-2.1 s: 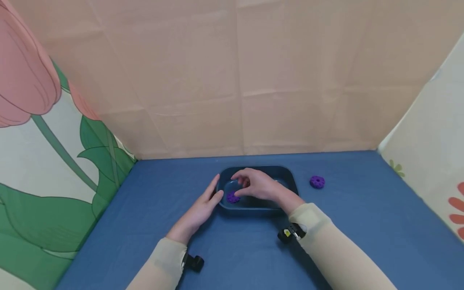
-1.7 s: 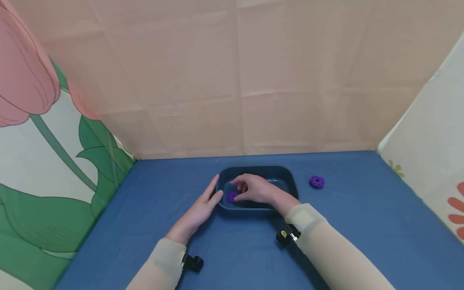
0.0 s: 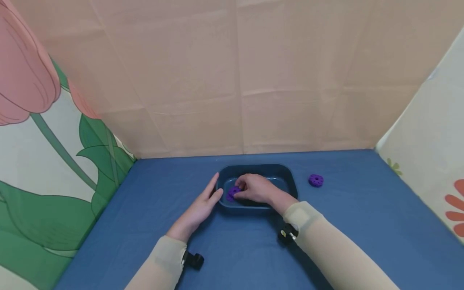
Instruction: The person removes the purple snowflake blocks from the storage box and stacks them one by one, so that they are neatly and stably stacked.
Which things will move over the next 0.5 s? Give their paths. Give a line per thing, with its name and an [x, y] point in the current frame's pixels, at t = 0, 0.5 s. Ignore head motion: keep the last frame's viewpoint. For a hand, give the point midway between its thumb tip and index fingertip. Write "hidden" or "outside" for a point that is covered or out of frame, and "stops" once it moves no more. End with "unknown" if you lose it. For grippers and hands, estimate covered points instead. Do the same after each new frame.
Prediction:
purple snowflake block: [234, 192] [238, 183]

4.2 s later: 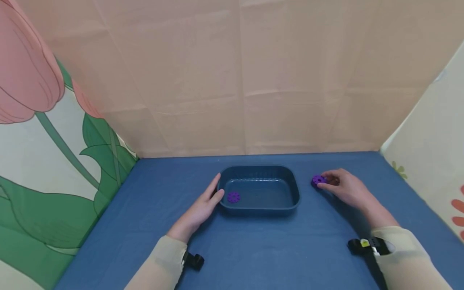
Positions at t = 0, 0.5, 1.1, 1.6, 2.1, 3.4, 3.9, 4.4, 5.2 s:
right hand: [328, 181] [329, 182] [322, 170] [275, 171] [246, 182] [242, 197] stops

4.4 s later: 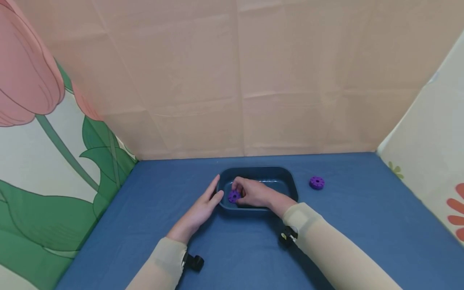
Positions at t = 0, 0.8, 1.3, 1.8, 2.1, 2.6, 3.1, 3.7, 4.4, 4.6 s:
purple snowflake block: [234, 197] [235, 196] [237, 193] [246, 181] [257, 177] [282, 173] [308, 169] [318, 175] [317, 179] [317, 180]
right hand: [242, 196] [242, 198] [244, 194] [254, 183] [264, 179] [291, 175] [316, 170] [326, 175] [326, 180] [326, 180]

